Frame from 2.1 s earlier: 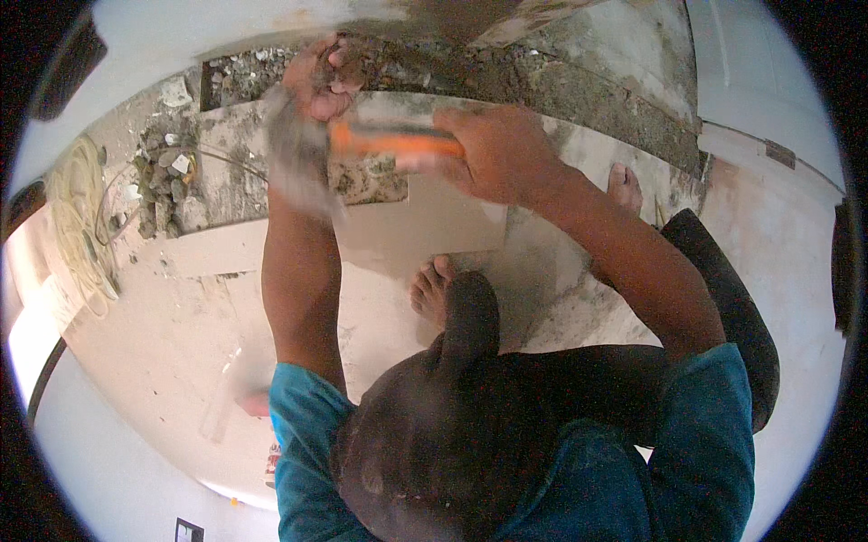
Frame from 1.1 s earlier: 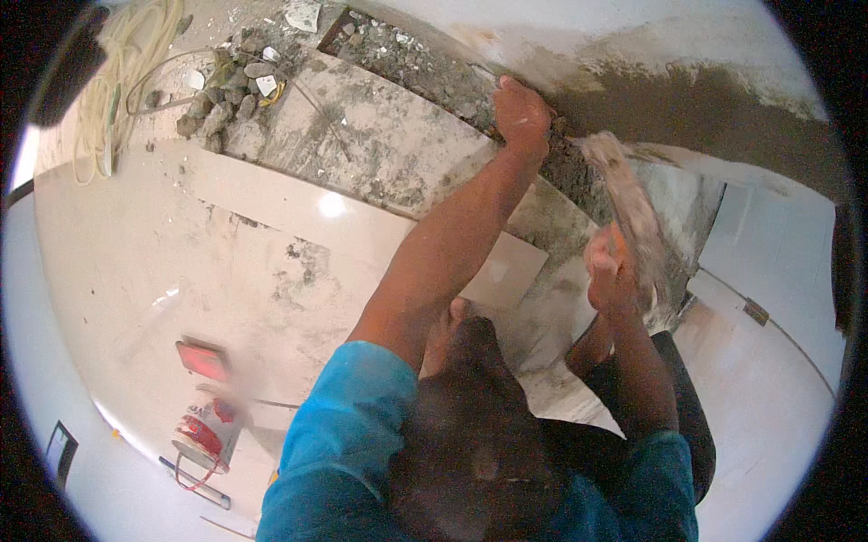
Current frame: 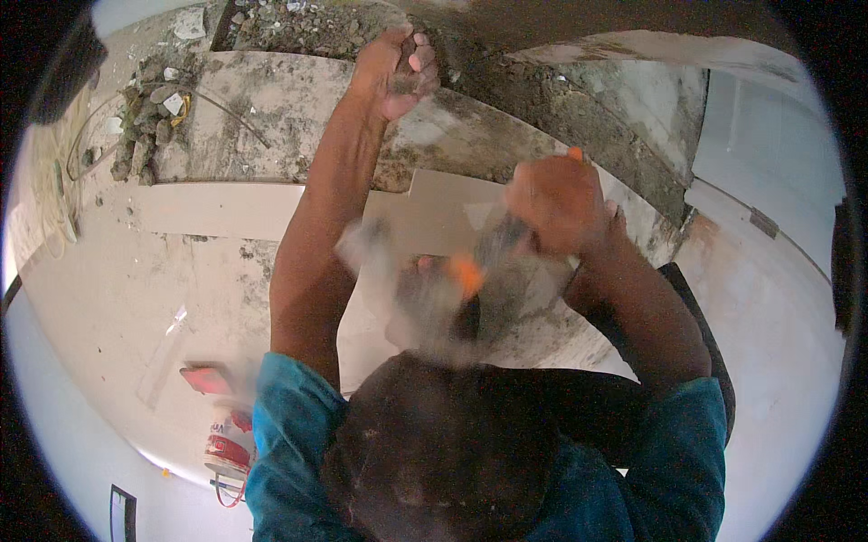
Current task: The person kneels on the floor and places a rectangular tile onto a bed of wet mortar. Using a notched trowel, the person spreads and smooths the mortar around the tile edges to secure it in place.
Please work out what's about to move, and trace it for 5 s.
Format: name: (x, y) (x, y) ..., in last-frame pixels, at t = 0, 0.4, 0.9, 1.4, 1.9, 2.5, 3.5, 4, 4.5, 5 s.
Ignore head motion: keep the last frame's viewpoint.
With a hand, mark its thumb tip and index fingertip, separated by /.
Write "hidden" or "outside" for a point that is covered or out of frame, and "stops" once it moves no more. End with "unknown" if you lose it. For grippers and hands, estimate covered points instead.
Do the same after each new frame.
orange-handled claw hammer: (499, 244) (502, 149) (508, 210) (501, 127) (541, 181) (527, 222) (480, 149) (427, 143) (437, 150) (437, 150)
dark metal chisel: (406, 57) (413, 49) (404, 54) (415, 42) (410, 54) (402, 54) (215, 128) stops
long notched beige tile: (369, 217) (369, 217) (369, 217) (369, 217) (369, 217) (369, 217) (369, 217) (369, 217) (349, 219) (359, 237)
left hand: (406, 29)/(417, 40) (407, 32)/(421, 40) (403, 27)/(418, 39) (410, 22)/(418, 31) (405, 28)/(416, 36) (404, 22)/(413, 34) (217, 93)/(211, 112) (190, 122)/(173, 150) (163, 177)/(172, 204) (143, 205)/(154, 207)
right hand: (491, 218)/(510, 177) (499, 187)/(522, 159) (503, 220)/(520, 180) (506, 176)/(529, 153) (517, 194)/(535, 160) (498, 182)/(511, 147) (476, 165)/(492, 138) (422, 159)/(434, 135) (479, 206)/(504, 173) (504, 220)/(510, 216)

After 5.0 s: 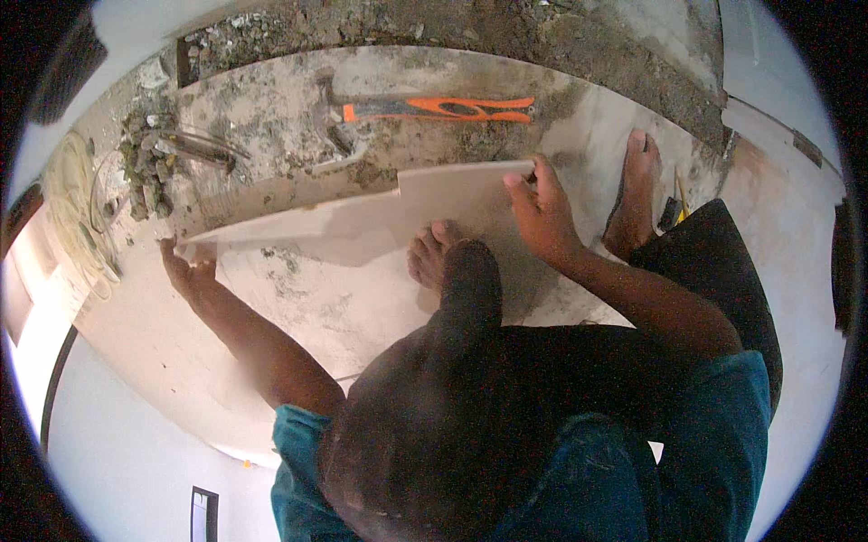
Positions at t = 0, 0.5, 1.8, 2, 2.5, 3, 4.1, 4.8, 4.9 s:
long notched beige tile: (353, 220) (386, 64) (394, 27) (384, 31) (385, 25) (382, 28) (399, 15) stops
left hand: (168, 234)/(180, 232) (131, 138)/(146, 132) (178, 72)/(170, 80) (187, 71)/(173, 80) (188, 69)/(175, 77) (187, 74)/(176, 80) (179, 68)/(172, 79) (198, 89)/(175, 78) (202, 89)/(175, 77)
right hand: (510, 170)/(521, 163) (611, 56)/(602, 53) (604, 17)/(597, 21) (604, 22)/(598, 25) (601, 25)/(600, 31) (600, 24)/(599, 29) (599, 33)/(606, 23) (606, 34)/(604, 20) (607, 34)/(603, 18)

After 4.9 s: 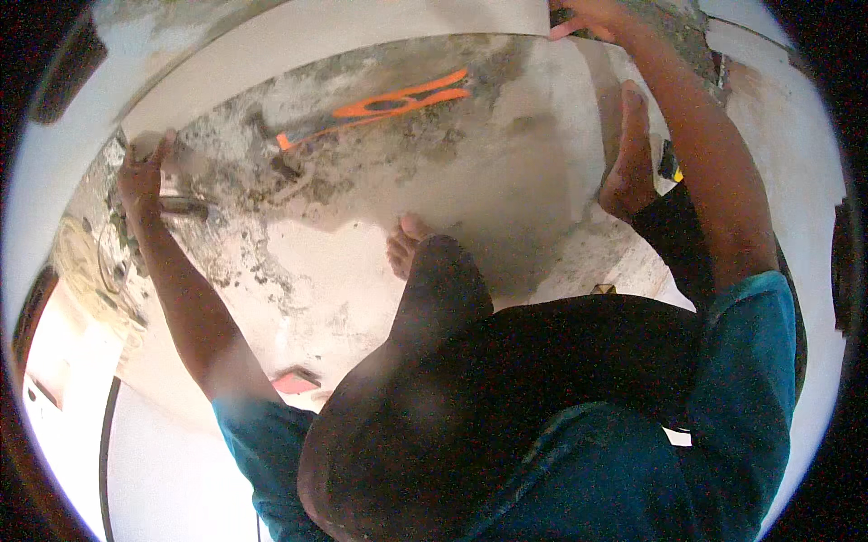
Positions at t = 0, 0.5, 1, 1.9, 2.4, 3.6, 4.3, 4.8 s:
orange-handled claw hammer: (357, 112) (357, 112) (357, 112) (357, 112) (357, 112) (357, 112) (388, 181) (402, 209)
dark metal chisel: (182, 207) (182, 207) (182, 207) (182, 207) (182, 207) (182, 207) (182, 207) (179, 291)
long notched beige tile: (315, 30) (304, 18) (316, 18) (303, 29) (291, 21) (262, 100) (264, 195) (264, 195)
left hand: (166, 147)/(141, 144) (151, 147)/(130, 138) (147, 146)/(123, 144) (177, 137)/(144, 143) (183, 136)/(141, 141) (202, 171)/(152, 172) (187, 229)/(176, 243) (171, 279)/(180, 261)
right hand: outside outside outside outside outside (552, 1)/(557, 12) (474, 139)/(470, 116) (444, 219)/(428, 185)

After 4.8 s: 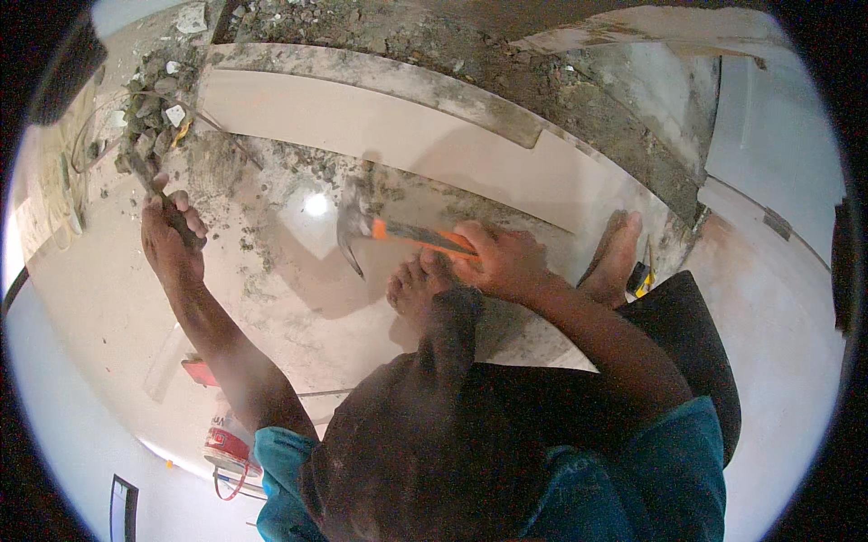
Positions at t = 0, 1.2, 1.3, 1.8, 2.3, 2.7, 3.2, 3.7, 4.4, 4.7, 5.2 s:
orange-handled claw hammer: (437, 240) (503, 171) (497, 172) (516, 139) (522, 193) (495, 215) (536, 129) (568, 151) (531, 128) (533, 121) (548, 136)
dark metal chisel: (165, 203) (418, 46) (413, 52) (417, 42) (429, 68) (426, 58) (442, 34) (442, 51) (439, 34) (446, 32) (453, 32)
left hand: (163, 185)/(179, 173) (419, 24)/(428, 39) (418, 23)/(428, 38) (418, 17)/(427, 32) (424, 36)/(436, 39) (431, 24)/(450, 31) (435, 17)/(444, 21) (433, 33)/(446, 41) (437, 23)/(451, 28) (442, 19)/(452, 21) (444, 17)/(449, 18)
right hand: (467, 263)/(465, 229) (511, 207)/(538, 176) (504, 209)/(534, 177) (507, 197)/(533, 171) (517, 209)/(544, 177) (509, 224)/(533, 175) (533, 170)/(561, 147) (546, 167)/(576, 128) (544, 172)/(566, 152) (544, 151)/(562, 136) (548, 145)/(567, 128)

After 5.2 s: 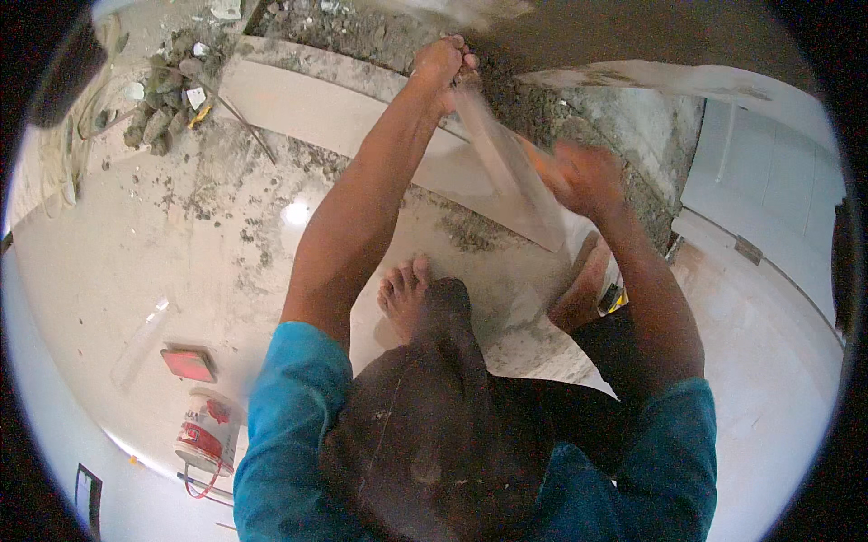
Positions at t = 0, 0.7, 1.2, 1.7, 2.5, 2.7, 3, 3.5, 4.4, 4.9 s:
orange-handled claw hammer: (540, 163) (521, 163) (431, 182) (446, 116) (397, 180) (432, 224) (391, 260) (440, 133) (399, 170) (452, 158)
dark metal chisel: (462, 60) (377, 56) (370, 55) (376, 46) (376, 44) (374, 52) (373, 54) (376, 46) (371, 47) (382, 51)
left hand: (459, 45)/(463, 47) (384, 23)/(399, 35) (381, 12)/(390, 26) (388, 14)/(396, 31) (372, 17)/(380, 25) (380, 22)/(386, 37) (381, 20)/(389, 38) (381, 15)/(386, 32) (378, 14)/(384, 29) (380, 22)/(392, 33)
right hand: (538, 170)/(556, 156) (510, 197)/(537, 163) (453, 206)/(473, 159) (457, 169)/(468, 135) (435, 209)/(454, 167) (457, 250)/(483, 200) (432, 245)/(418, 196) (442, 166)/(478, 139) (420, 193)/(454, 157) (464, 187)/(497, 150)

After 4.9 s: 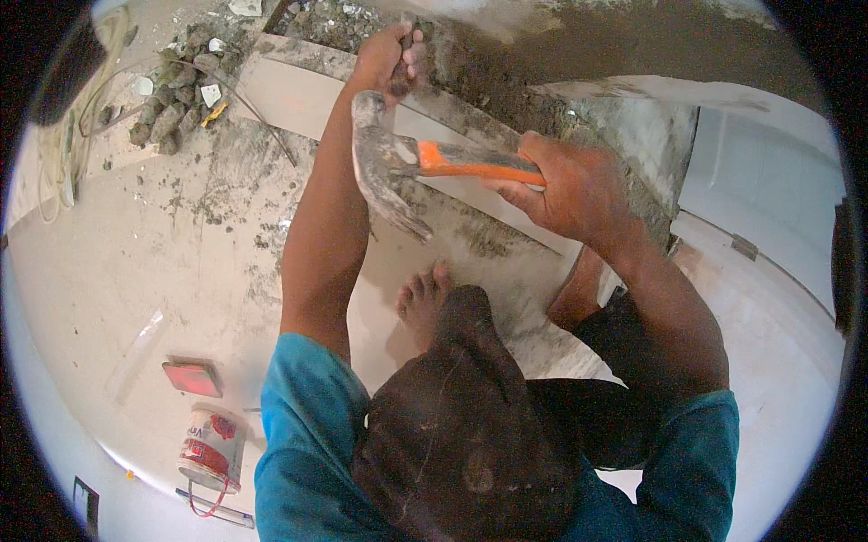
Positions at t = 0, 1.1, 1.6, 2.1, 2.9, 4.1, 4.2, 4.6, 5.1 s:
orange-handled claw hammer: (486, 163) (442, 255) (447, 134) (477, 105) (482, 194) (483, 125) (439, 165) (455, 235) (462, 191)
dark metal chisel: (404, 57) (386, 52) (383, 48) (388, 39) (407, 61) (406, 53) (397, 60) (397, 61) (406, 56)
left hand: (403, 28)/(416, 40) (400, 19)/(405, 33) (398, 13)/(401, 26) (399, 15)/(399, 26) (417, 35)/(428, 51) (409, 24)/(413, 44) (408, 20)/(411, 40) (425, 20)/(427, 36) (417, 26)/(418, 37)
right hand: (498, 191)/(527, 156) (461, 238)/(474, 182) (470, 167)/(493, 147) (472, 147)/(490, 121) (496, 212)/(515, 184) (498, 182)/(506, 150) (479, 198)/(485, 159) (464, 228)/(469, 187) (487, 191)/(496, 160)

